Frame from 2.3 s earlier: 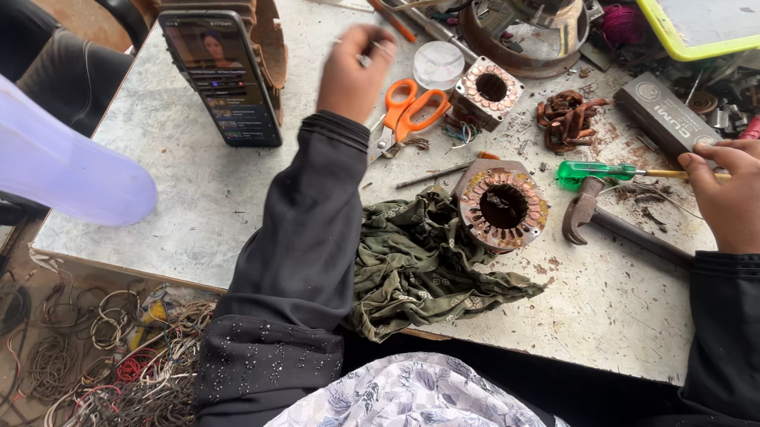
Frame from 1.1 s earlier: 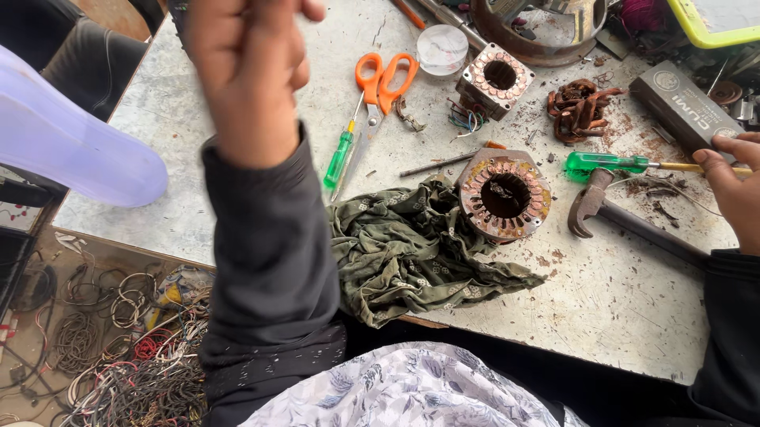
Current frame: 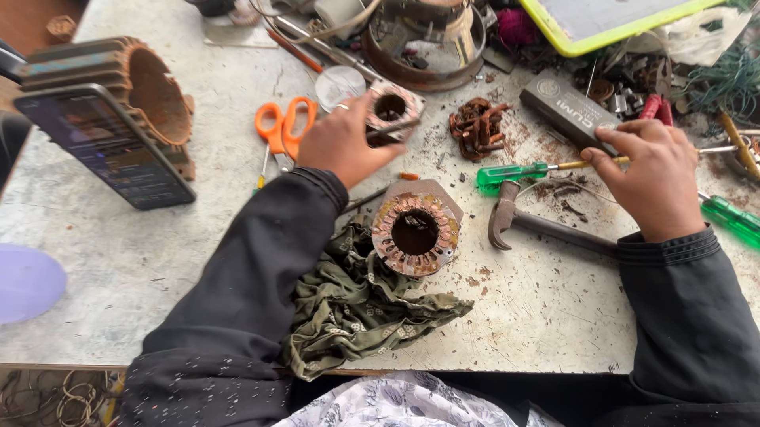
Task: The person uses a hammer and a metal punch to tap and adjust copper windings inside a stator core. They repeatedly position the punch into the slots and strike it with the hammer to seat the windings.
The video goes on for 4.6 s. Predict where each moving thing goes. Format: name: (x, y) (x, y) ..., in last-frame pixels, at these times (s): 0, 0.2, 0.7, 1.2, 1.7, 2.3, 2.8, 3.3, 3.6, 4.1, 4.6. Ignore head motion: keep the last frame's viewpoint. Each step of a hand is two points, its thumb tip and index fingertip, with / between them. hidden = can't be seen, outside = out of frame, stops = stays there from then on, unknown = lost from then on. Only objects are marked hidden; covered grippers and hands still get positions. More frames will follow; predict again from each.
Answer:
silver metal punch: hidden (387, 121) (387, 121) (387, 121) (387, 121) hidden hidden hidden hidden (503, 129) (526, 215)
small square stator with copper windings: (392, 113) (356, 102) stops
dark rusty metal rod tool: (386, 128) (347, 112) (356, 103) (389, 150) hidden hidden (404, 150) stops
left hand: (403, 147)/(365, 88) (356, 133)/(319, 80) (363, 134)/(345, 75) (392, 157)/(391, 131) (375, 140)/(389, 131) (394, 142)/(397, 142) (416, 118)/(408, 116) (419, 123)/(415, 121) (427, 137)/(433, 126) (487, 118)/(495, 92) (457, 208)/(463, 191)
right hand: (583, 152)/(601, 135) (588, 152)/(603, 133) (583, 151)/(602, 133) (580, 151)/(600, 131) (583, 152)/(602, 132) (589, 153)/(604, 132) (584, 150)/(600, 126) (579, 148)/(596, 122) (578, 150)/(595, 121) (539, 186)/(548, 140) (562, 223)/(559, 202)

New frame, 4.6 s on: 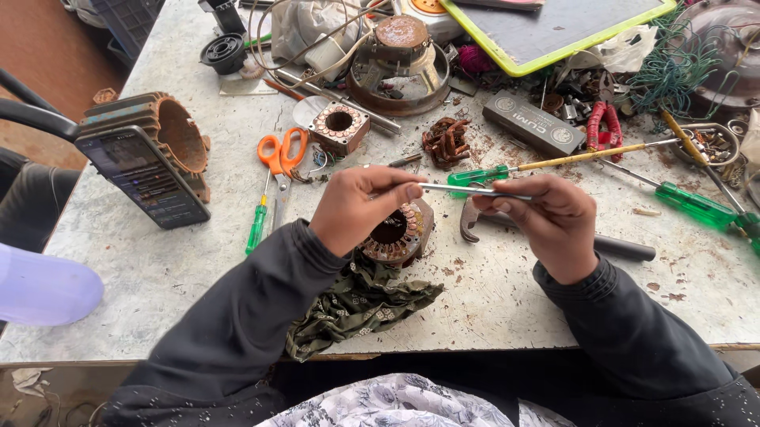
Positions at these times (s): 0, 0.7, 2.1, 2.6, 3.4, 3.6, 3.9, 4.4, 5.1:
claw hammer: (505, 221) (505, 221) (505, 221) (505, 221) (523, 216) (549, 188) (543, 187) (589, 211) (499, 222)
silver metal punch: (465, 190) (506, 228) (448, 257) (359, 196) (387, 209) (384, 218) (392, 225) (399, 231) (399, 234)
left hand: (415, 192)/(421, 181) (451, 270)/(465, 235) (445, 297)/(460, 275) (400, 219)/(400, 175) (410, 225)/(419, 189) (406, 228)/(411, 195) (412, 231)/(422, 200) (416, 236)/(432, 214) (416, 238)/(432, 221)
right hand: (504, 201)/(499, 183) (571, 183)/(538, 202) (531, 206)/(507, 209) (509, 215)/(518, 180) (546, 237)/(551, 216) (569, 221)/(577, 212) (569, 249)/(580, 226) (606, 286)/(616, 249) (540, 303)/(532, 244)

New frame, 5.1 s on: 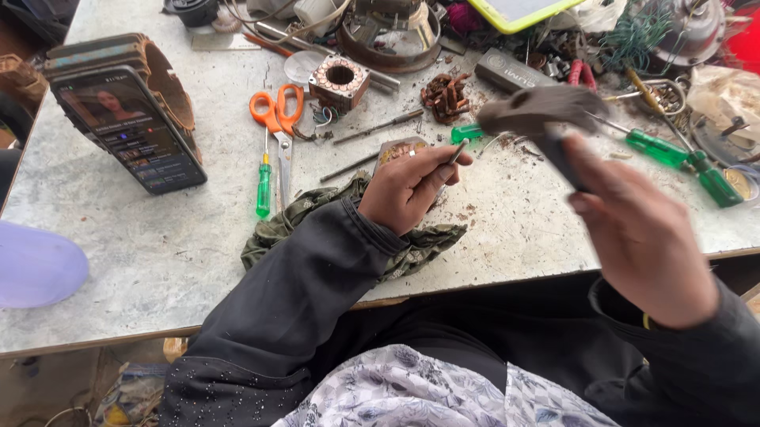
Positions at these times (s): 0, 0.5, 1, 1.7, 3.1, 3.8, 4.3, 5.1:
claw hammer: (552, 136) (619, 123) (564, 180) (499, 200) (516, 133) (482, 215) (477, 205) (628, 137)
silver metal punch: (456, 154) (456, 156) (434, 137) (432, 131) (454, 154) (463, 160) (434, 135) (435, 152)
left hand: (451, 170)/(468, 152) (450, 172)/(462, 155) (443, 158)/(440, 149) (436, 148)/(451, 132) (457, 167)/(466, 152) (462, 169)/(463, 157) (440, 153)/(444, 141) (440, 171)/(439, 165)
right hand: (589, 205)/(589, 150) (608, 189)/(625, 116) (570, 235)/(583, 183) (511, 244)/(514, 204) (562, 197)/(521, 126) (497, 256)/(495, 213) (492, 250)/(491, 206) (598, 237)/(610, 173)

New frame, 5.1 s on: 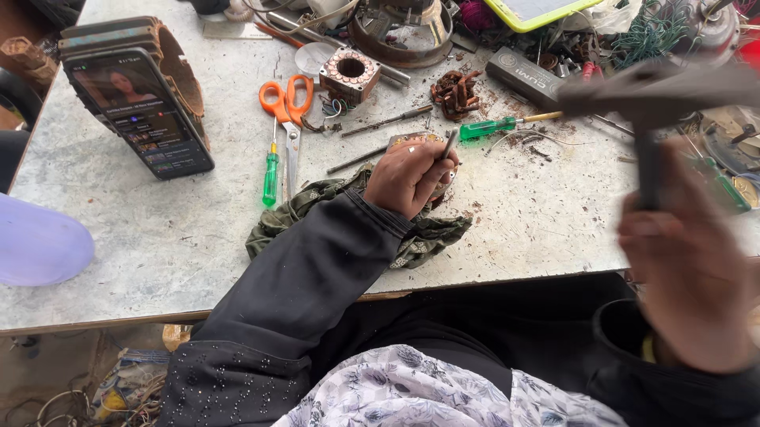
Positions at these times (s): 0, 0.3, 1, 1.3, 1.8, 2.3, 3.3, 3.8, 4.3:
claw hammer: (648, 136) (494, 164) (552, 186) (497, 198) (501, 199) (523, 191) (576, 186) (510, 198) (507, 200)
silver metal punch: (448, 147) (449, 136) (452, 110) (467, 151) (464, 143) (471, 162) (459, 163) (471, 143) (474, 149)
left hand: (452, 166)/(451, 160) (455, 168)/(453, 160) (459, 136)/(459, 128) (474, 168)/(470, 156) (466, 165)/(467, 150) (467, 179)/(469, 164) (460, 201)/(472, 164) (464, 165)/(474, 148) (460, 142)/(467, 132)
right hand: (612, 238)/(627, 172) (562, 228)/(541, 177) (569, 250)/(565, 189) (512, 247)/(513, 205) (511, 246)/(512, 205) (534, 244)/(537, 196) (581, 238)/(591, 193) (522, 247)/(524, 206) (519, 246)/(520, 207)

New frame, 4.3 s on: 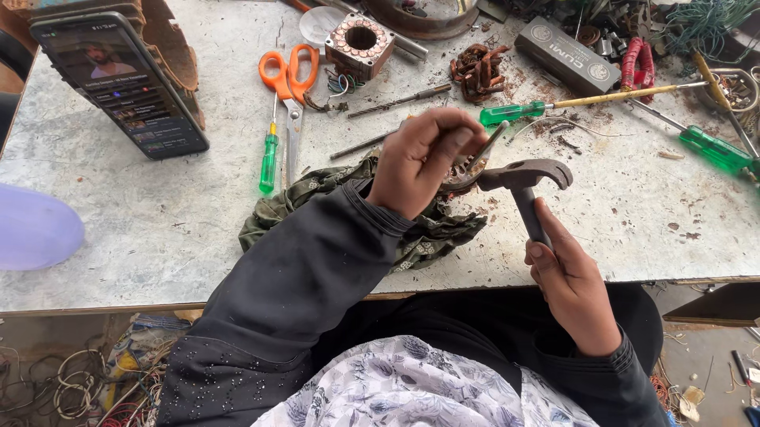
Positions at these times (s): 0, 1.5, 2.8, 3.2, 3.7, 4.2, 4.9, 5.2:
claw hammer: (525, 198) (677, 181) (739, 135) (653, 148) (518, 173) (519, 169) outside (578, 160)
silver metal punch: (489, 145) (483, 159) (485, 146) (479, 141) (484, 124) (477, 133) (480, 151) (475, 157)
left hand: (473, 136)/(482, 124) (476, 180)/(491, 151) (480, 176)/(487, 153) (474, 167)/(484, 151) (480, 154)/(483, 136) (470, 157)/(481, 142) (473, 175)/(484, 148) (474, 176)/(485, 152)
right hand: (534, 251)/(540, 207) (665, 275)/(675, 240) (669, 237)/(736, 130) (640, 237)/(672, 172) (527, 229)/(531, 180) (525, 228)/(530, 178) (675, 267)/(707, 188) (614, 257)/(617, 194)

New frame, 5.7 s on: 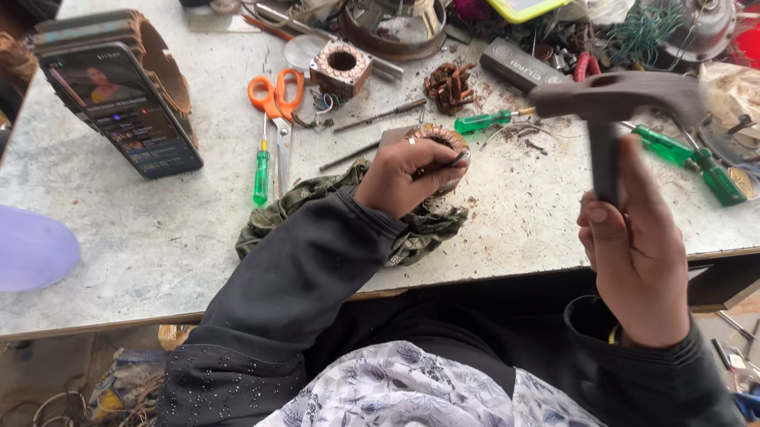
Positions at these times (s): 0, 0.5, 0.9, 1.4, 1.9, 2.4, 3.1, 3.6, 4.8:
claw hammer: (606, 130) (493, 165) (488, 165) (489, 162) (627, 131) (681, 126) (527, 134) (490, 154) (484, 153)
silver metal punch: (458, 160) (467, 145) (444, 135) (462, 153) (454, 163) (450, 165) (445, 150) (455, 137) (458, 152)
left hand: (455, 177)/(457, 165) (472, 159)/(455, 153) (452, 152)/(441, 147) (459, 172)/(456, 155) (455, 185)/(443, 174) (455, 184)/(440, 174) (448, 173)/(453, 157) (455, 151)/(456, 133) (451, 166)/(467, 155)
right hand: (588, 207)/(612, 140) (497, 221)/(506, 172) (496, 219)/(505, 170) (495, 219)/(506, 169) (624, 223)/(663, 149) (629, 203)/(681, 117) (545, 207)/(550, 152) (500, 205)/(502, 161) (496, 203)/(496, 157)

